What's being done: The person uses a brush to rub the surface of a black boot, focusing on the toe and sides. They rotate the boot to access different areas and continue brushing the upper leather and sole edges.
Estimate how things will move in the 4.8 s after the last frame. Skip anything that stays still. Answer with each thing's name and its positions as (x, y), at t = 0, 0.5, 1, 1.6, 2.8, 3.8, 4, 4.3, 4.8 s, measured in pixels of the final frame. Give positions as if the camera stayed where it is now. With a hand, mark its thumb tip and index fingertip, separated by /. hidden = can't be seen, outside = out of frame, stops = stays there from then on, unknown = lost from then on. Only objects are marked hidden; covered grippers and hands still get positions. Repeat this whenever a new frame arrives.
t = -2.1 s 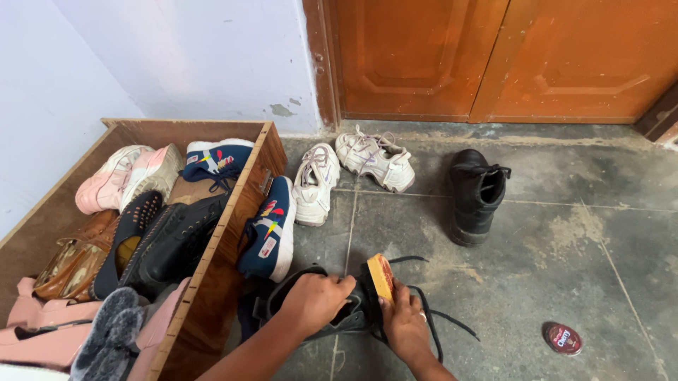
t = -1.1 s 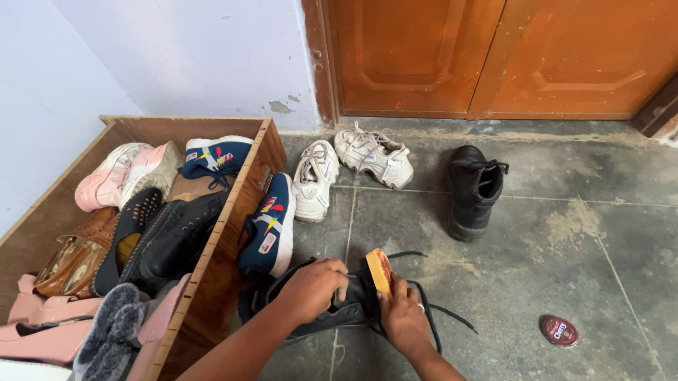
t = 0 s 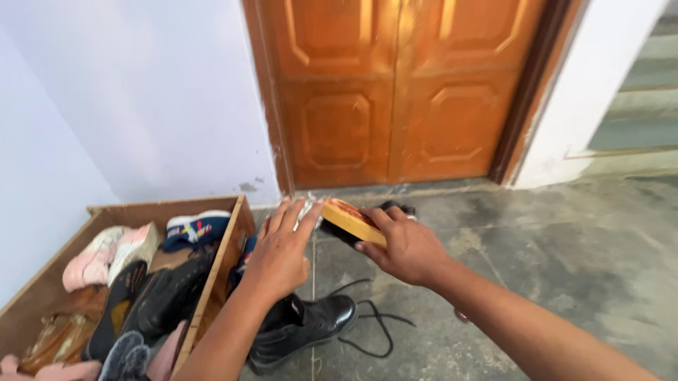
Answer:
wooden shoe brush with black bristles: (351, 224) (401, 215) (369, 223) (392, 213) (359, 224) (353, 229) (350, 229) (353, 228) (365, 233)
black leather boot without laces: (302, 328) (302, 328) (302, 328) (302, 328) (302, 328) (315, 306) (314, 306) (310, 307) (319, 249)
left hand: (299, 259)/(321, 201) (283, 263)/(311, 196) (308, 269)/(330, 204) (315, 265)/(325, 210) (285, 251)/(287, 244) (311, 273)/(297, 284) (307, 280)/(296, 284) (296, 279)/(289, 280) (295, 214)/(293, 219)
right hand: (362, 249)/(367, 211) (418, 253)/(427, 199) (389, 216)/(365, 224) (405, 205)/(386, 212) (362, 216)/(361, 228) (350, 221)/(360, 229) (349, 221)/(360, 228) (350, 221)/(362, 226) (365, 222)/(370, 229)

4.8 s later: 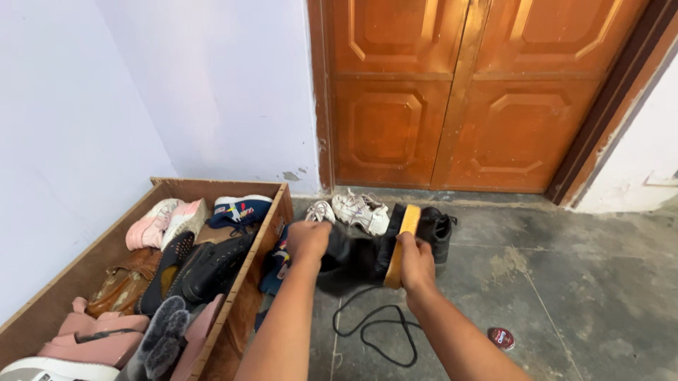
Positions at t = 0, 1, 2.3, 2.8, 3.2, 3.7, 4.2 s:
wooden shoe brush with black bristles: (400, 244) (452, 227) (440, 226) (425, 229) (442, 224) (441, 220) (446, 215)
black leather boot without laces: (347, 259) (435, 216) (466, 180) (426, 172) (448, 152) (437, 151) (440, 144)
left hand: (328, 223)/(324, 228) (408, 205)/(413, 201) (324, 161)/(373, 187) (375, 179)/(384, 190) (398, 202)/(399, 184) (397, 201)/(396, 179) (389, 182)/(383, 165)
right hand: (402, 234)/(404, 241) (462, 209)/(435, 203) (457, 217)/(425, 196) (442, 214)/(407, 195) (456, 218)/(429, 191) (449, 216)/(429, 192) (449, 210)/(438, 190)

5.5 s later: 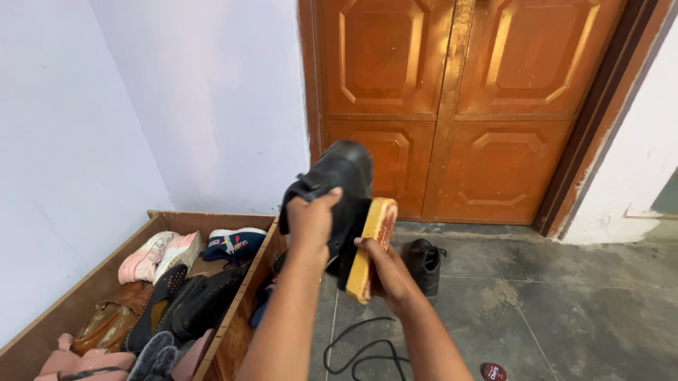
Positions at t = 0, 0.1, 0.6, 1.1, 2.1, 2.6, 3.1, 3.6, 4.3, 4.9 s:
wooden shoe brush with black bristles: (370, 248) (375, 248) (378, 207) (385, 216) (405, 234) (383, 247) (371, 256) (361, 268) (340, 271) (316, 242)
black leather boot without laces: (337, 201) (333, 216) (346, 232) (339, 236) (353, 239) (331, 231) (334, 217) (343, 210) (316, 217) (292, 226)
left hand: (340, 190)/(333, 187) (332, 195)/(329, 193) (309, 182)/(331, 188) (316, 193)/(327, 209) (312, 189)/(332, 188) (285, 185)/(309, 192) (297, 187)/(323, 192) (318, 188)/(340, 189) (299, 186)/(321, 185) (281, 187)/(306, 188)
right hand: (361, 242)/(359, 248) (362, 238)/(371, 246) (370, 223)/(403, 181) (368, 225)/(397, 183) (390, 231)/(422, 196) (363, 255)/(398, 224) (357, 270)/(383, 233) (342, 283)/(373, 243) (330, 285)/(356, 236) (333, 270)/(339, 216)

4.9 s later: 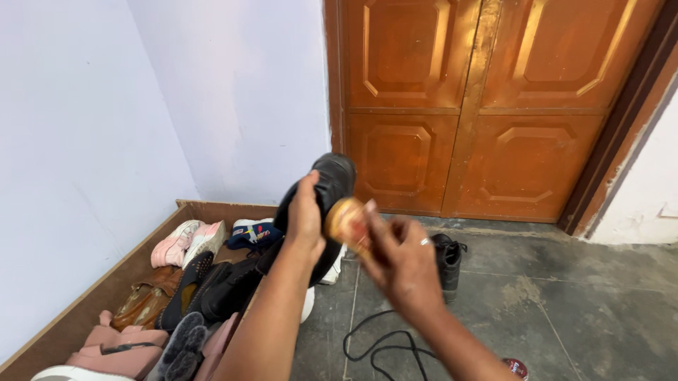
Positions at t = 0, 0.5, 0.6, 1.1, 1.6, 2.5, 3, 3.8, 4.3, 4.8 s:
wooden shoe brush with black bristles: (350, 228) (399, 204) (400, 210) (410, 210) (393, 220) (384, 226) (425, 193) (416, 233) (420, 232) (420, 247)
black leather boot without laces: (324, 212) (356, 238) (364, 242) (369, 237) (363, 246) (353, 239) (366, 252) (371, 226) (368, 232) (372, 218)
left hand: (314, 174)/(338, 175) (353, 175)/(378, 183) (358, 174)/(375, 174) (354, 170)/(378, 181) (341, 178)/(362, 188) (344, 177)/(356, 183) (374, 197)/(384, 208) (343, 179)/(355, 187) (351, 185)/(362, 191) (352, 170)/(364, 178)
right hand: (364, 256)/(374, 203) (394, 235)/(414, 184) (397, 237)/(416, 187) (405, 235)/(428, 186) (391, 249)/(409, 196) (384, 247)/(403, 206) (417, 213)/(446, 173) (409, 255)/(429, 206) (411, 246)/(439, 202) (405, 254)/(447, 207)

